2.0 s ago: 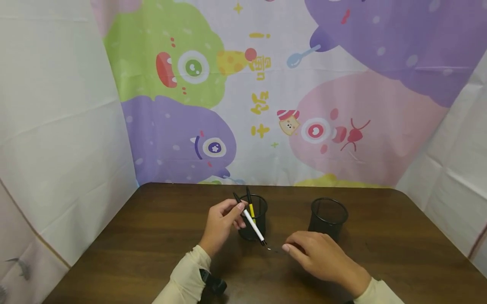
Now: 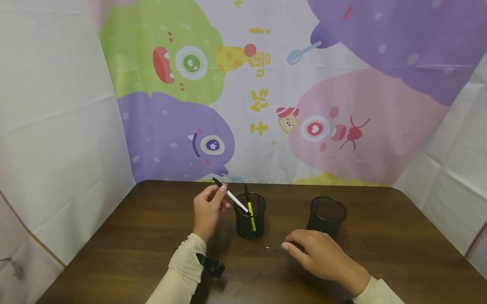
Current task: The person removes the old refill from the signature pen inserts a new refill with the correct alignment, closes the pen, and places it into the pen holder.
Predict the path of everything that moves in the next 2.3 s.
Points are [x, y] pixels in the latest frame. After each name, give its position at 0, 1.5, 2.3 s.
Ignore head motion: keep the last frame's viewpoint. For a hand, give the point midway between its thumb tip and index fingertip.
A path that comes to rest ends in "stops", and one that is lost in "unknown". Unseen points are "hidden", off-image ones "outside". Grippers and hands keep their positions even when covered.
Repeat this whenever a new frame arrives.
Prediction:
white and black signature pen: [232, 197] [238, 209] [243, 215]
left hand: [225, 185] [234, 191] [232, 193]

